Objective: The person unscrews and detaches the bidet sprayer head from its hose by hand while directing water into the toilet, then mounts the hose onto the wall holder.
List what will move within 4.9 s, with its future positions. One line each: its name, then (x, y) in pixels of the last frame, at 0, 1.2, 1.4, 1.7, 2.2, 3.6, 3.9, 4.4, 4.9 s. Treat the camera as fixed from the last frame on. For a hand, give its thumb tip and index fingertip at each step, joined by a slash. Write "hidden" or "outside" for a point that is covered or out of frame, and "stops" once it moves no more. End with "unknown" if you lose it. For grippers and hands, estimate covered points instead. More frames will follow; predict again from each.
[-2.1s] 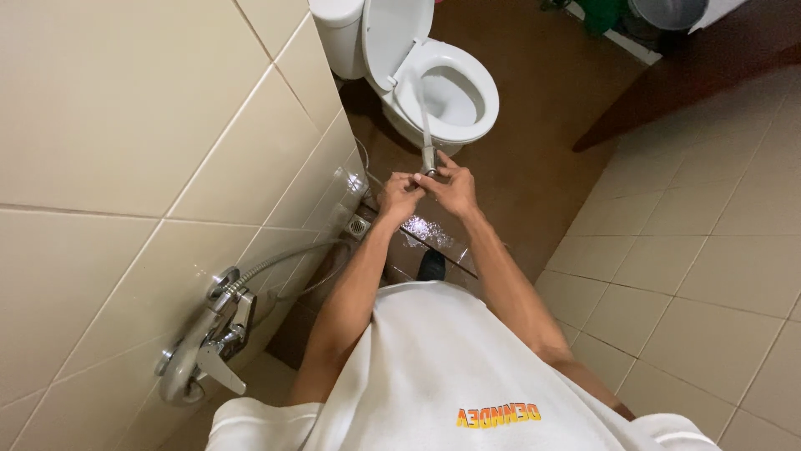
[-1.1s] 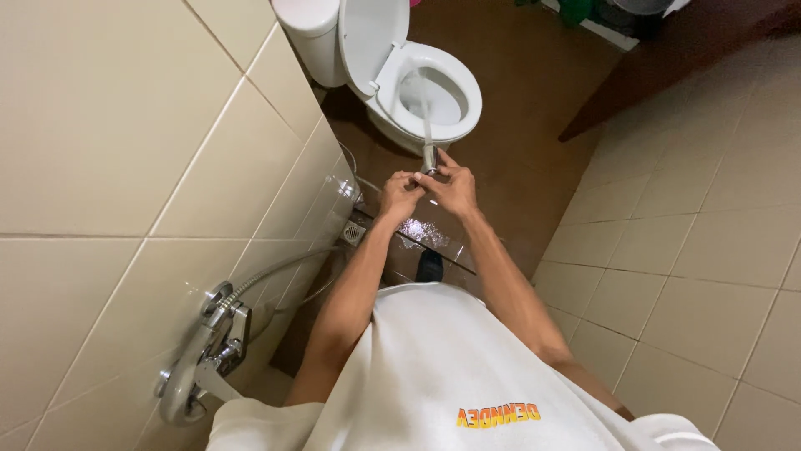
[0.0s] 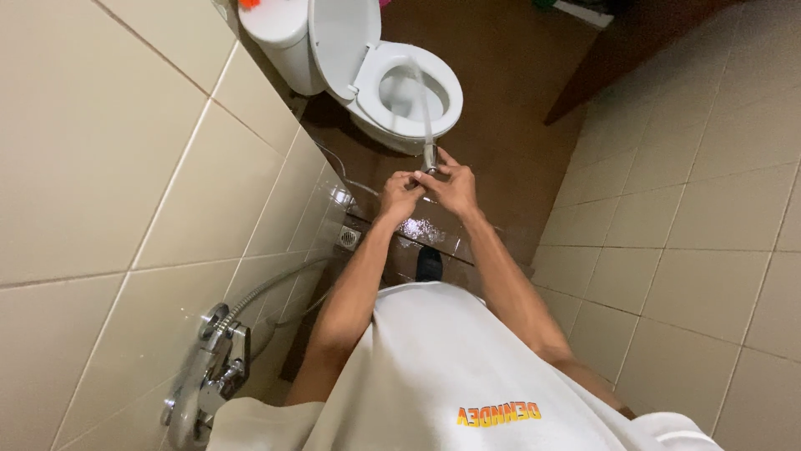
chrome bidet sprayer: (429, 159) (451, 170) (453, 172) (454, 175) (454, 179) (421, 187) (413, 188) (396, 181) (390, 176)
left hand: (426, 187)/(422, 180) (443, 198)/(439, 190) (446, 199)/(440, 191) (449, 200)/(442, 195) (449, 202)/(444, 201) (418, 212)/(410, 219) (411, 213)/(404, 219) (397, 208)/(394, 210) (394, 202)/(390, 205)
right hand: (419, 176)/(425, 169) (439, 185)/(445, 183) (441, 186)/(448, 184) (442, 187)/(447, 187) (441, 191)/(446, 194) (411, 199)/(415, 204) (404, 200)/(408, 203) (388, 198)/(394, 196) (383, 191)/(392, 192)

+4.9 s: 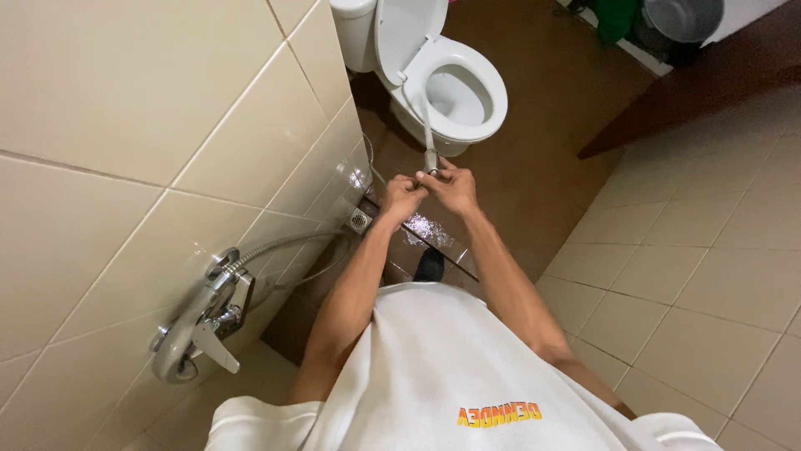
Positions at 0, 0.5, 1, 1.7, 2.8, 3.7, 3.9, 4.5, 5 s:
chrome bidet sprayer: (431, 164) (435, 171) (449, 176) (474, 177) (492, 167) (492, 162) (493, 160) (489, 155) (481, 150)
left hand: (427, 191)/(422, 193) (430, 198)/(424, 201) (443, 200)/(433, 207) (463, 200)/(454, 205) (478, 193)/(472, 188) (472, 188)/(477, 178) (473, 186)/(480, 171) (468, 175)/(479, 160) (464, 163)/(473, 155)
right hand: (421, 177)/(428, 180) (424, 184)/(430, 185) (438, 188)/(442, 191) (463, 185)/(464, 190) (480, 173)/(484, 176) (480, 165)/(490, 171) (481, 164)/(492, 164) (480, 163)/(487, 159) (471, 159)/(480, 150)

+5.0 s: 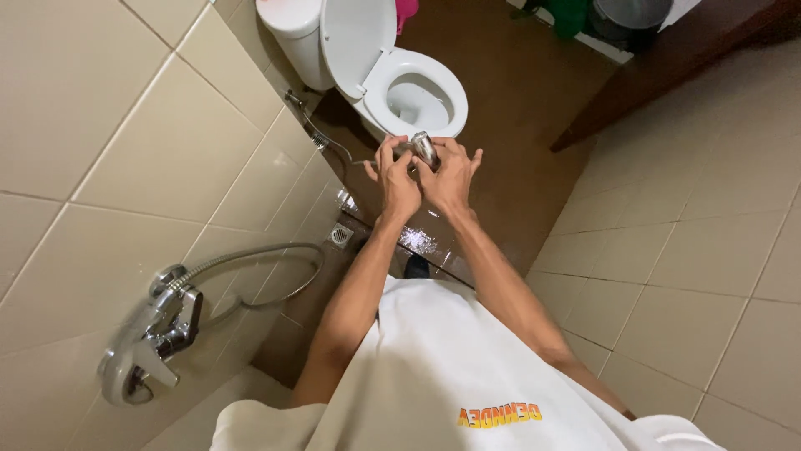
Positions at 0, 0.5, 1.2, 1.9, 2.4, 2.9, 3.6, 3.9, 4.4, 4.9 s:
chrome bidet sprayer: (424, 152) (401, 140) (354, 67) (331, 19) outside outside outside outside outside outside
left hand: (411, 166)/(418, 158) (389, 156)/(398, 152) (358, 77)/(356, 66) (338, 27)/(333, 18) (327, 2)/outside outside outside outside outside outside
right hand: (415, 161)/(422, 152) (395, 152)/(401, 143) (348, 80)/(348, 62) (328, 39)/(324, 7) (329, 25)/outside outside outside outside outside outside

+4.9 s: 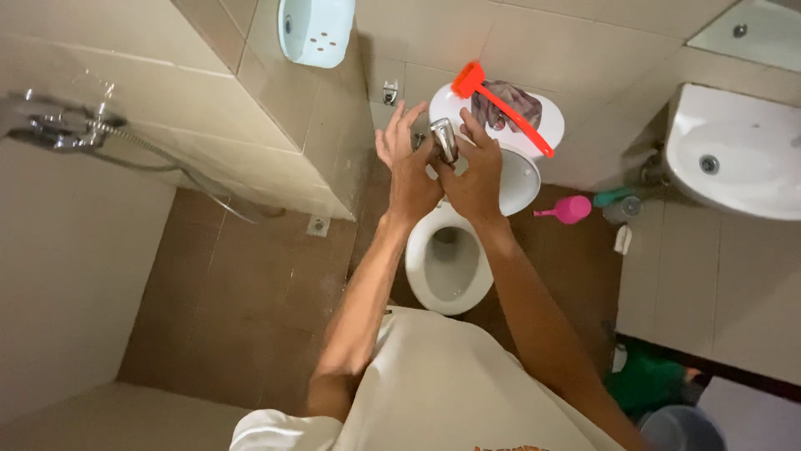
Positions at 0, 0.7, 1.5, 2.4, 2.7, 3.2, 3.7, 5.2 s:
chrome bidet sprayer: (444, 142) (459, 73) (461, 31) (434, 34) (418, 41) (396, 68) (366, 86) (344, 100)
left hand: (447, 162)/(449, 150) (439, 109)/(459, 84) (443, 68)/(453, 51) (441, 56)/(435, 33) (414, 65)/(421, 39) (383, 85)/(393, 76) (364, 107)/(368, 101) (341, 121)/(343, 105)
right hand: (434, 161)/(441, 135) (443, 107)/(453, 73) (458, 63)/(457, 42) (425, 70)/(425, 46) (416, 70)/(416, 54) (402, 106)/(399, 78) (378, 125)/(374, 90) (363, 129)/(351, 99)

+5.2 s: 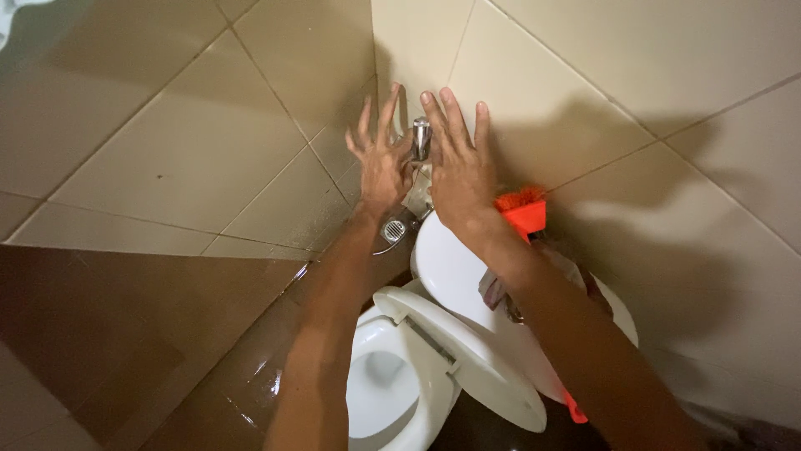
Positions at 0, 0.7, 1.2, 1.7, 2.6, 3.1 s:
left hand: (413, 150)/(425, 131) (411, 152)/(412, 133) (412, 160)/(413, 121) (416, 179)/(390, 131) (507, 295)/(501, 246) (589, 333)/(600, 284)
right hand: (435, 175)/(438, 129) (426, 176)/(425, 129) (447, 175)/(447, 135) (428, 171)/(441, 122) (546, 296)/(590, 258) (627, 338)/(686, 306)

